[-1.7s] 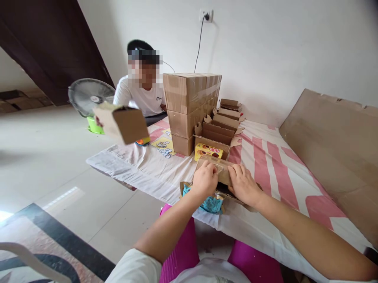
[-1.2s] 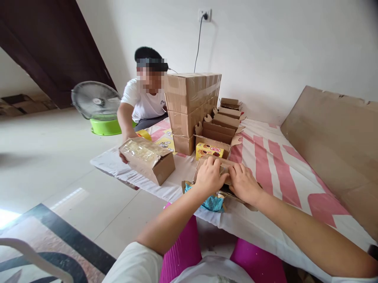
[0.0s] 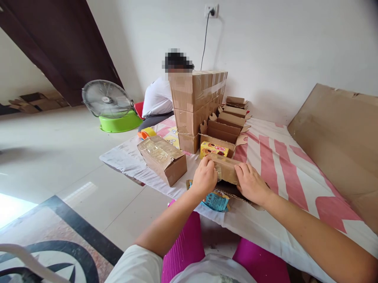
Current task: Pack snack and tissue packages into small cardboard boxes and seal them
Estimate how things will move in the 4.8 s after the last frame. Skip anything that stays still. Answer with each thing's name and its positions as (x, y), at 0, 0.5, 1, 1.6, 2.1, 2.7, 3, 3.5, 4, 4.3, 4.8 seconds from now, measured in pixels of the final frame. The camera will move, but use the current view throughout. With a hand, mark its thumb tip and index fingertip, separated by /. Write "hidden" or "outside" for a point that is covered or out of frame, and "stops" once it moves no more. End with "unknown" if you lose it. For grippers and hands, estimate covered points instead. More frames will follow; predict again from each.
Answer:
small open cardboard box: (226, 178) (226, 178) (227, 179) (227, 181) (227, 182) (226, 184) (227, 184) (233, 182) stops
left hand: (212, 168)/(216, 170) (210, 173)/(215, 172) (209, 176)/(211, 179) (217, 177)/(209, 171) (203, 174)/(213, 163) (207, 169)/(214, 165) (208, 170)/(215, 167) (209, 171)/(217, 169) (211, 173)/(217, 170) stops
right hand: (239, 180)/(234, 168) (240, 182)/(234, 170) (241, 183)/(234, 172) (216, 177)/(218, 174) (220, 175)/(223, 173) (216, 173)/(217, 179) (219, 178)/(220, 182) (225, 183)/(228, 188) (219, 179)/(220, 183) (218, 182)/(220, 183) (224, 181)/(224, 187)

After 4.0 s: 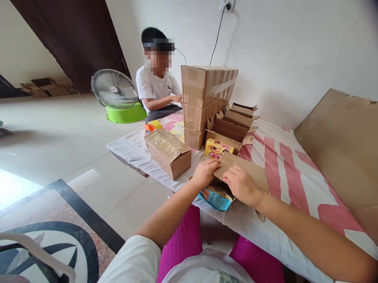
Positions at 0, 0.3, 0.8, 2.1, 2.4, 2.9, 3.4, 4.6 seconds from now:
small open cardboard box: (238, 180) (239, 181) (239, 180) (243, 177) (243, 178) (244, 180) (249, 186) (248, 186)
left hand: (216, 170)/(222, 168) (216, 170)/(222, 168) (218, 171)/(223, 170) (229, 184)/(228, 186) (228, 185)/(227, 187) (227, 182)/(226, 185) (228, 184)/(227, 188) (229, 181)/(225, 185)
right hand: (224, 177)/(225, 181) (223, 180)/(225, 181) (229, 179)/(229, 185) (239, 182)/(240, 186) (241, 181)/(242, 184) (232, 183)/(231, 176) (234, 183)/(233, 189) (231, 182)/(230, 186)

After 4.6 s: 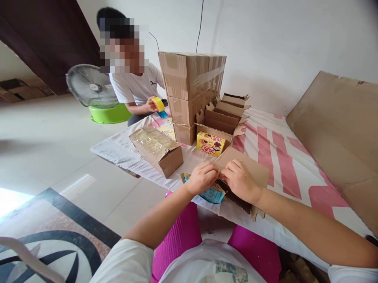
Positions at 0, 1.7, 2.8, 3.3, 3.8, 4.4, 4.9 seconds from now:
small open cardboard box: (240, 178) (247, 166) (210, 149) (211, 143) (214, 135) stops
blue and silver snack bag: (210, 193) (210, 193) (204, 206) (205, 199) (208, 196) (209, 195) (210, 199)
left hand: (220, 175)/(217, 179) (223, 142)/(227, 140) (221, 164)/(219, 164) (220, 156)/(220, 156) (223, 148)/(222, 148) (215, 168)/(214, 163) (203, 187)/(195, 181)
right hand: (223, 175)/(222, 179) (249, 192)/(255, 183) (206, 229)/(206, 194) (211, 206)/(212, 195) (214, 201)/(214, 196) (216, 201)/(215, 196) (234, 203)/(234, 199)

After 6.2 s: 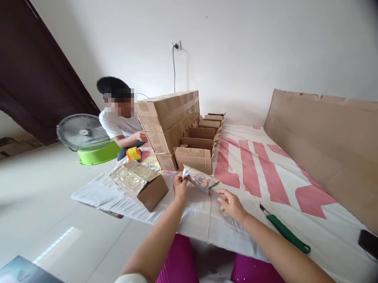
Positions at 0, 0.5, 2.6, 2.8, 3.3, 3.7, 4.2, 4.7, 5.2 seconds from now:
blue and silver snack bag: (200, 179) (190, 174) stops
small cardboard box with yellowish tape: (139, 185) (139, 185) (139, 185) (139, 185) (175, 194) (238, 210) (238, 210) (238, 209) (238, 213)
green utility knife: (285, 230) (285, 230) (285, 230) (285, 230) (285, 230) (285, 230) (280, 231) (282, 203) (221, 195)
left hand: (189, 175)/(185, 176) (188, 176)/(183, 173) (196, 193)/(199, 187) (142, 166)/(138, 160) (160, 192)/(151, 186) (217, 209)/(210, 194) (216, 217)/(205, 199) (218, 222)/(212, 206) (218, 222)/(211, 208)
right hand: (221, 199)/(218, 194) (225, 199)/(221, 187) unknown

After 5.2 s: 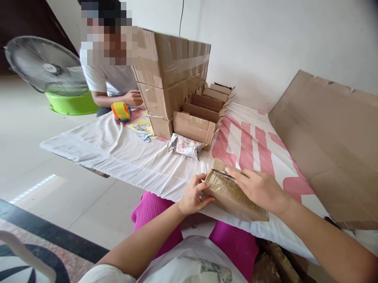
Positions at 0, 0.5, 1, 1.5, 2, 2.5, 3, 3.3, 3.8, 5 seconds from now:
small cardboard box with yellowish tape: (236, 193) (236, 191) (237, 188) (239, 189) (238, 187) (238, 187) (239, 188) (244, 189) (244, 199) (246, 199)
green utility knife: (230, 176) (247, 186) (277, 202) (288, 206) (284, 194) (275, 195) (295, 197) (285, 204) hidden (286, 218)
left hand: (212, 197)/(210, 185) (212, 196)/(210, 184) (212, 196)/(210, 184) (212, 195)/(210, 184) (212, 194)/(211, 183) (212, 195)/(211, 184) (212, 195)/(212, 184) (217, 195)/(218, 185) (211, 209)/(213, 214) (211, 224)/(212, 227)
right hand: (239, 179)/(227, 169) (260, 190)/(241, 180) (293, 209)/(276, 196) (300, 213)/(283, 198) (292, 200)/(280, 184) (284, 196)/(267, 188) (305, 202)/(291, 188) (284, 205)/(279, 195) (283, 216)/(278, 198) (240, 235)/(239, 236)

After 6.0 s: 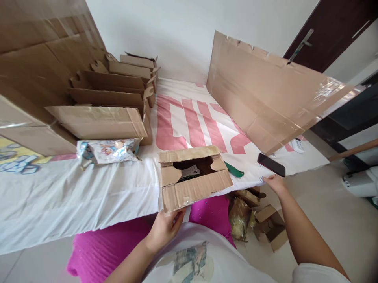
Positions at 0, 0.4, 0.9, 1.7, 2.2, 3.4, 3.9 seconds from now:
small cardboard box with yellowish tape: (194, 177) (194, 177) (190, 176) (189, 168) (190, 170) (191, 179) (178, 188)
green and white packet: (190, 172) (190, 172) (190, 172) (190, 172) (190, 172) (176, 179) (218, 134)
left hand: (182, 212)/(185, 211) (146, 192)/(147, 190) (171, 183)/(178, 180) (167, 174)/(163, 159) (162, 178)/(150, 155) (162, 188)/(155, 172) (135, 184)/(135, 178)

